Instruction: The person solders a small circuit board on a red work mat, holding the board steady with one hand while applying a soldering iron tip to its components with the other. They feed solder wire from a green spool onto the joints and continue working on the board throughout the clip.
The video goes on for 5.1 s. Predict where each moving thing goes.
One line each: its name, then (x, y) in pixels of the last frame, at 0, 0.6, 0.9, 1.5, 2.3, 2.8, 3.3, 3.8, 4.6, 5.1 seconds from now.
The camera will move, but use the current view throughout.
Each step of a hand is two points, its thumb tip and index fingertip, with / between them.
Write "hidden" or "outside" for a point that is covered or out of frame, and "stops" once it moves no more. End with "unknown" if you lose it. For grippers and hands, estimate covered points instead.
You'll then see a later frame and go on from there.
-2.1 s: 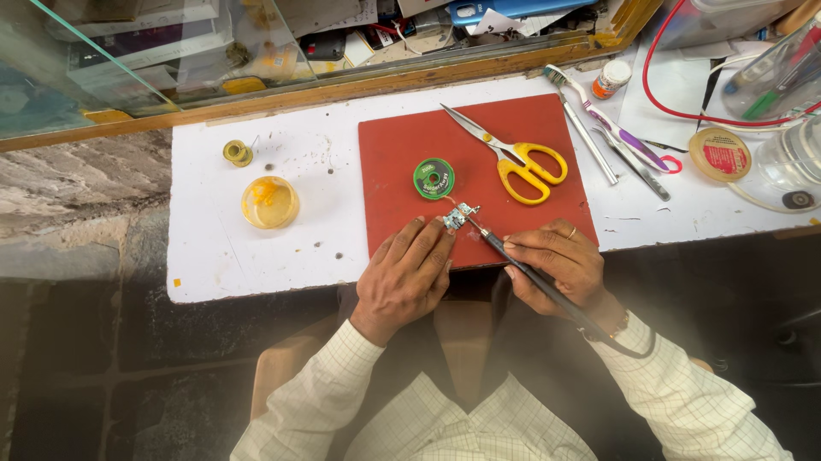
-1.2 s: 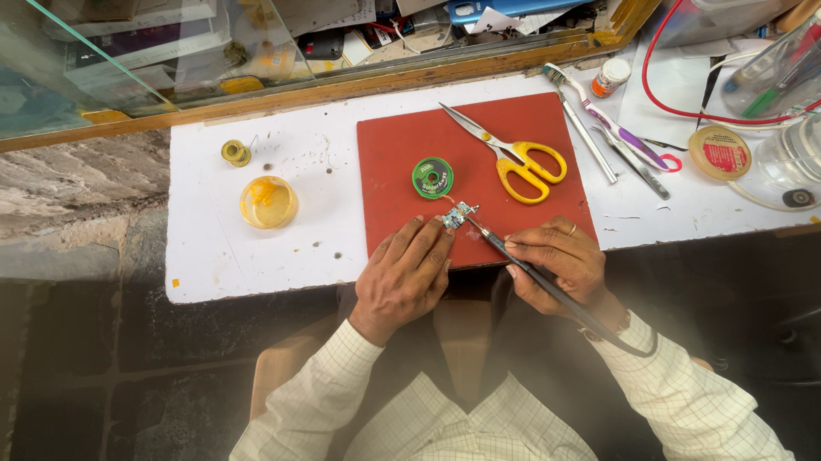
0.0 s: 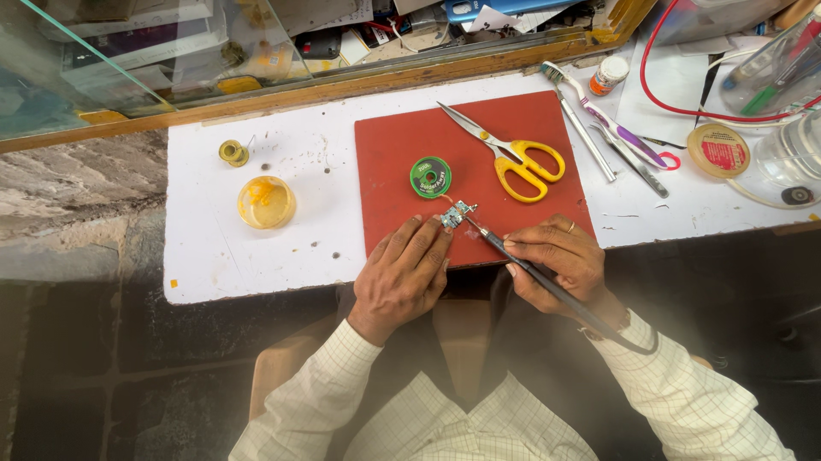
black soldering iron: (535, 275) (534, 274) (533, 273) (533, 272) (532, 272) (538, 261) (541, 250) (539, 249) (541, 247) (541, 243)
right hand: (509, 261)/(510, 243) (509, 260)/(510, 244) (507, 259)/(509, 243) (508, 259)/(508, 242) (508, 261)/(509, 245) (516, 253)/(516, 234) (517, 239)/(518, 219) (518, 236)/(516, 217) stops

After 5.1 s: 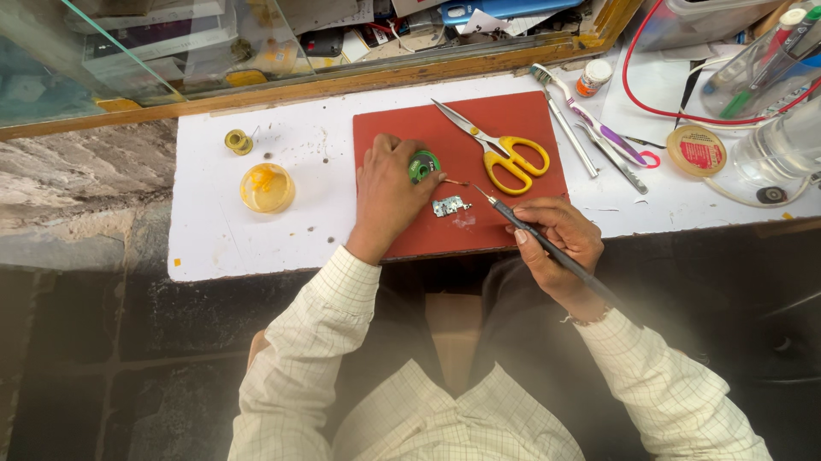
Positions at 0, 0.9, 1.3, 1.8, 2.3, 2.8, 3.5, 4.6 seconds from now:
green spool of solder wick: (422, 166) (423, 182) (435, 175) (352, 166) (254, 155) (248, 156) (244, 160) (413, 175)
left hand: (440, 177)/(421, 151) (440, 192)/(444, 178) (446, 196)/(450, 171) (370, 167)/(365, 149) (262, 162)/(254, 145) (259, 158)/(250, 146) (255, 158)/(244, 147) (437, 192)/(426, 165)
right hand: (522, 229)/(521, 211) (521, 228)/(519, 213) (514, 239)/(510, 224) (514, 234)/(513, 219) stops

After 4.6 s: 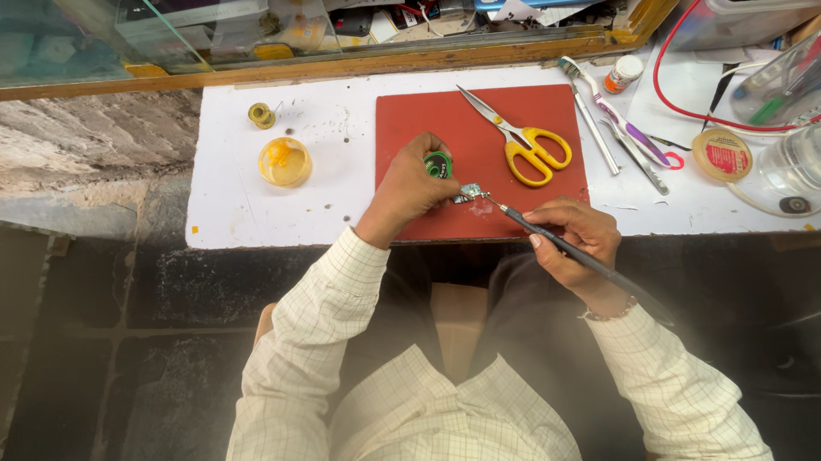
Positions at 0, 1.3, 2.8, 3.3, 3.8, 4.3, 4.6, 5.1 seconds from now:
black soldering iron: (557, 241) (542, 248) (540, 250) (541, 247) (541, 249) (539, 247) (539, 246) (547, 239)
right hand: (536, 236)/(533, 215) (522, 239)/(516, 219) (519, 241)/(512, 221) (521, 237)/(515, 218) (522, 238)/(514, 218) (520, 238)/(512, 217) (519, 237)/(511, 217) (521, 232)/(519, 212)

